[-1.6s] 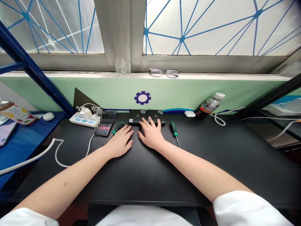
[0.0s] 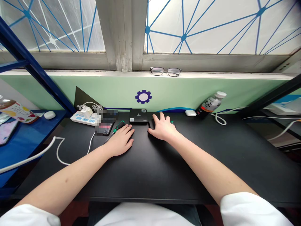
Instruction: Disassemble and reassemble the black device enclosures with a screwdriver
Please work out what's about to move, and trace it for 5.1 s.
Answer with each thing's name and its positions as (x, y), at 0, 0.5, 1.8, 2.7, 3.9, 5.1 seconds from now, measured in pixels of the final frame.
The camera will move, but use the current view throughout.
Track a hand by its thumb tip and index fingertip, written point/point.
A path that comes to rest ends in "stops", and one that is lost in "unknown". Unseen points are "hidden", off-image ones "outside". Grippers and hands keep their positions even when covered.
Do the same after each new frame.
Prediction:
black device enclosure: (154, 121) (143, 132) (143, 141) (147, 139) stops
green and black screwdriver: (173, 124) (173, 124) (157, 120) (155, 121) (156, 122) (158, 123)
left hand: (133, 139)/(134, 131) (142, 156)/(129, 122) (141, 154)/(142, 129) (144, 152)/(147, 130) (138, 156)/(139, 125) (136, 153)/(136, 126)
right hand: (149, 129)/(153, 116) (147, 120)/(138, 121) (153, 119)/(157, 107) (147, 120)/(151, 114) (153, 118)/(155, 115) (162, 116)/(152, 114)

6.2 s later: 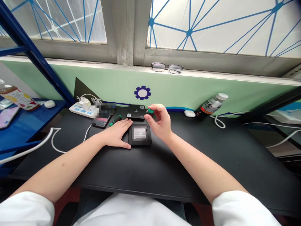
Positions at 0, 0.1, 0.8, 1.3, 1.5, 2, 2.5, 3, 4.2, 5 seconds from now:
black device enclosure: (140, 135) (140, 135) (140, 135) (140, 135) (140, 135) (140, 135) (145, 138) (146, 141) stops
green and black screwdriver: (149, 115) (151, 115) (152, 114) (153, 113) (148, 114) (148, 114) (147, 116) (142, 121) stops
right hand: (147, 116)/(149, 110) (143, 118)/(150, 110) (148, 114)/(151, 108) (152, 111)/(159, 105) (150, 113)/(158, 106) (150, 112)/(157, 107) (146, 115)/(150, 108) (140, 122)/(140, 116) (147, 119)/(137, 116) (141, 122)/(139, 117)

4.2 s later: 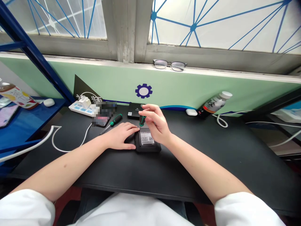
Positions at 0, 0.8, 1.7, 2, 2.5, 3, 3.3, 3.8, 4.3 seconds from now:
right hand: (148, 118)/(139, 115) (142, 121)/(140, 116) (145, 119)/(142, 113) (140, 121)/(145, 111) (151, 116)/(141, 113) (142, 118)/(145, 111) (144, 117)/(147, 110) (144, 118)/(146, 110) (143, 120)/(142, 110)

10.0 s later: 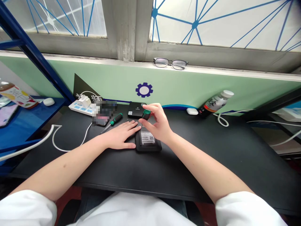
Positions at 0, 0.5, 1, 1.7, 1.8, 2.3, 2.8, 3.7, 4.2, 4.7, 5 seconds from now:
green and black screwdriver: (146, 116) (146, 115) (151, 111) (151, 112) (152, 113) (147, 119) (144, 123) (142, 126) (141, 130) stops
left hand: (135, 147)/(141, 128) (134, 146)/(140, 127) (134, 144)/(142, 132) (133, 131)/(135, 125) (135, 139)/(139, 128) (135, 149)/(143, 129) (138, 149)/(141, 131) stops
right hand: (141, 120)/(141, 108) (144, 118)/(145, 106) (148, 114)/(154, 103) (149, 114)/(154, 104) (149, 114)/(154, 105) (142, 123)/(145, 114) (141, 126)/(142, 117) (139, 129)/(140, 120) (135, 134)/(139, 124) (146, 129)/(139, 124) (148, 127)/(137, 123)

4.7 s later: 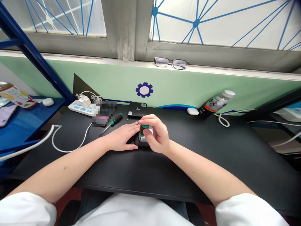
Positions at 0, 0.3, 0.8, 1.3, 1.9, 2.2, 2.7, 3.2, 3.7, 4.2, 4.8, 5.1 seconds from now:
right hand: (146, 129)/(140, 125) (149, 128)/(138, 123) (147, 127)/(141, 125) (143, 129)/(142, 123) (141, 129)/(141, 126) (139, 133)/(142, 126) (148, 126)/(137, 125) (139, 131)/(142, 123) (146, 126)/(135, 124) (142, 128)/(141, 121) stops

